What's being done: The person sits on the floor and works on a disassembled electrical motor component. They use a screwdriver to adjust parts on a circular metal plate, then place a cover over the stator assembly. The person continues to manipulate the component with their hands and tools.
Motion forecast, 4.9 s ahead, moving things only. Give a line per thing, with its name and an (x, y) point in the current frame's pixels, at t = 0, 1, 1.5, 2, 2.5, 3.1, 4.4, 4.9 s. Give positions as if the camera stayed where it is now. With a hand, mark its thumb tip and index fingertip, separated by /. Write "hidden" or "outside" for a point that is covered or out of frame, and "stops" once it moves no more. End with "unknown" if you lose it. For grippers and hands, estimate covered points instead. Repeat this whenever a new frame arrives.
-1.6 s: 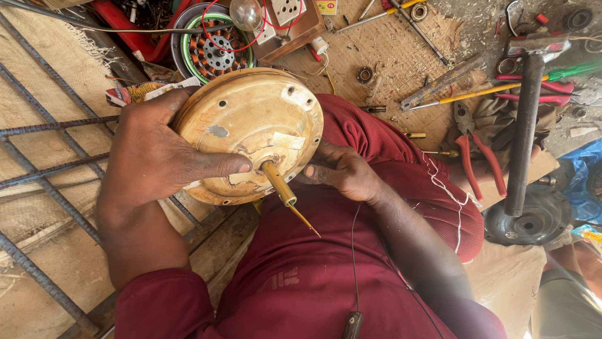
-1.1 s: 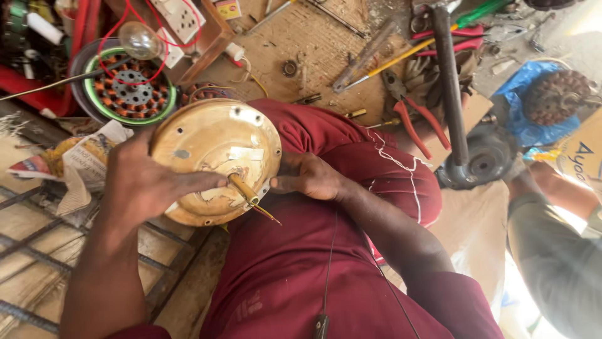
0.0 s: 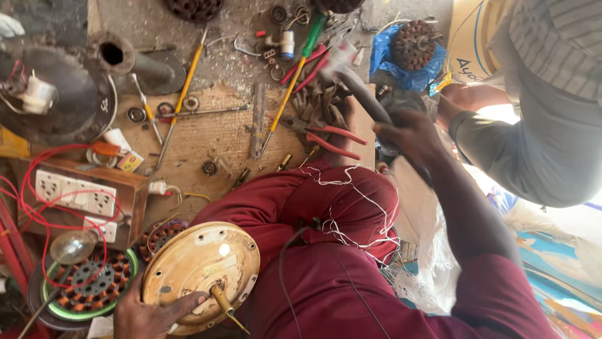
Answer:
cream round fan motor housing with shaft: (201, 277) (212, 265) (208, 263) (215, 259) (215, 249) (210, 252) (248, 240) (250, 237)
hammer with dark metal handle: (374, 108) (400, 35) (387, 50) stops
left hand: (203, 303)/(187, 270) (215, 281)/(180, 259) (208, 287)/(183, 257) (218, 275)/(185, 253) (218, 259)/(178, 238) (214, 260)/(183, 237) (257, 231)/(232, 217) (258, 227)/(232, 205)
right hand: (380, 130)/(384, 131) (391, 72)/(395, 63) (319, 48)/(315, 40) (288, 39)/(285, 32) (271, 51)/(269, 50) (272, 54)/(271, 54) (250, 192)/(245, 185) (250, 189)/(248, 180)

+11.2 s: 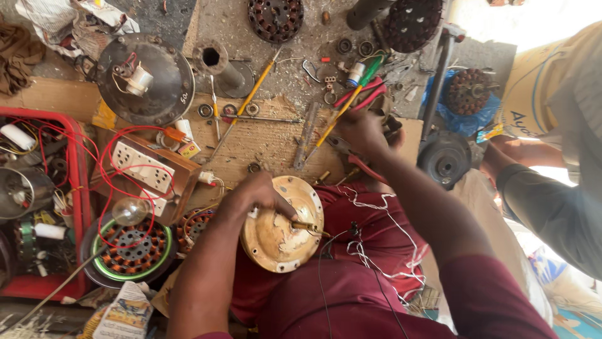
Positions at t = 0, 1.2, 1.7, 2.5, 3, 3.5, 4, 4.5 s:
cream round fan motor housing with shaft: (281, 224) (300, 208) (301, 214) stops
left hand: (291, 218)/(271, 198) (296, 217)/(290, 191) (296, 219)/(290, 197) stops
right hand: (341, 134)/(342, 126) (354, 187)/(348, 181) (351, 200)/(349, 191) (345, 202)/(340, 194) (346, 201)/(340, 194) (338, 199)/(346, 195) (337, 196)/(344, 191) (334, 191)/(344, 191)

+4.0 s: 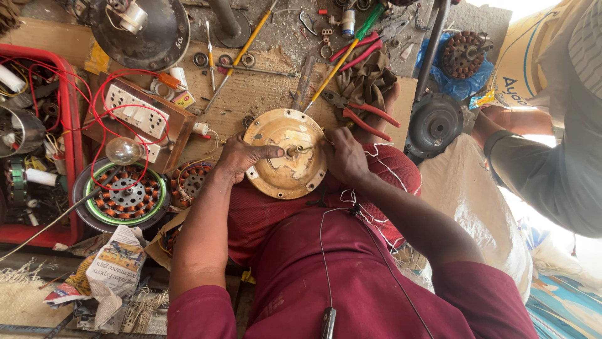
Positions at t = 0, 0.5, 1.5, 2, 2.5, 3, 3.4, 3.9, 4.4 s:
cream round fan motor housing with shaft: (285, 153) (285, 155) (214, 170) (243, 130) (268, 113) (272, 112) (265, 109) stops
long screwdriver with green handle and yellow shaft: (343, 57) (343, 57) (343, 57) (354, 50) (381, 50) (368, 9) (339, 11) (337, 22) (345, 25)
left hand: (279, 153)/(275, 135) (280, 152)/(275, 138) (196, 174)/(207, 154) (224, 149)/(224, 135) (260, 112)/(249, 113) (264, 111)/(254, 106) (246, 111)/(236, 106) stops
right hand: (321, 140)/(329, 136) (319, 136)/(329, 137) (267, 133)/(266, 124) (348, 63)/(367, 61) (379, 68)/(382, 59) outside (379, 10)/outside (388, 26)/outside (390, 23)/outside

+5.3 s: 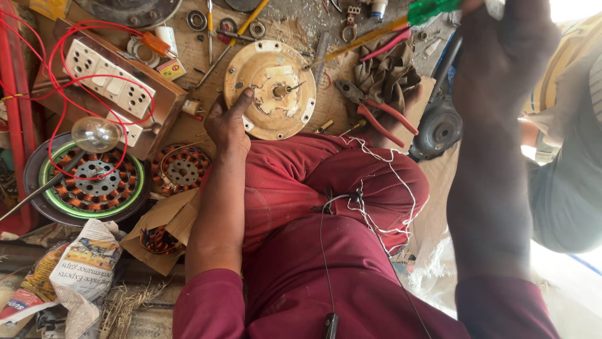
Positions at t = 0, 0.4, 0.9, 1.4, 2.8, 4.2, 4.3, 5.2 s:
long screwdriver with green handle and yellow shaft: (390, 27) (387, 40) (370, 40) (369, 47) (345, 61) (356, 59) (367, 53) (356, 125)
left hand: (247, 93)/(237, 85) (239, 93)/(238, 88) (239, 94)/(233, 87) (243, 96)/(226, 87) (286, 110)/(278, 96) (279, 109)/(278, 96) stops
right hand: (462, 0)/outside (463, 2)/outside (431, 28)/outside (410, 34)/outside (375, 73)/(397, 32) (368, 58)/(382, 10) (373, 52)/(398, 8) (383, 187)/(386, 186)

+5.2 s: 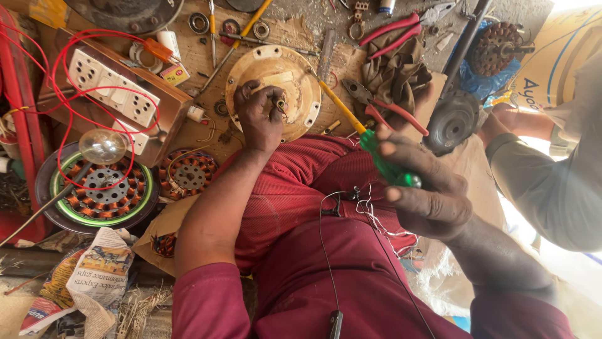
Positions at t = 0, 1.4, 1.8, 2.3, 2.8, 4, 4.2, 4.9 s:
cream round fan motor housing with shaft: (274, 94) (272, 95) (279, 91) (289, 80) (288, 84) (283, 84) stops
long screwdriver with green handle and yellow shaft: (357, 126) (380, 71) (583, 65) (387, 105) (400, 114) stops
left hand: (278, 105)/(279, 94) (282, 107)/(278, 90) (299, 105)/(264, 52) (308, 91)/(254, 45) (308, 97)/(259, 48) (305, 99)/(253, 47) stops
right hand: (385, 189)/(389, 191) (411, 60)/(433, 35) (582, 21)/(588, 18) (360, 72)/(356, 61) (402, 19)/(404, 14) (339, 92)/(335, 87) (334, 92)/(331, 88) (326, 91)/(323, 84)

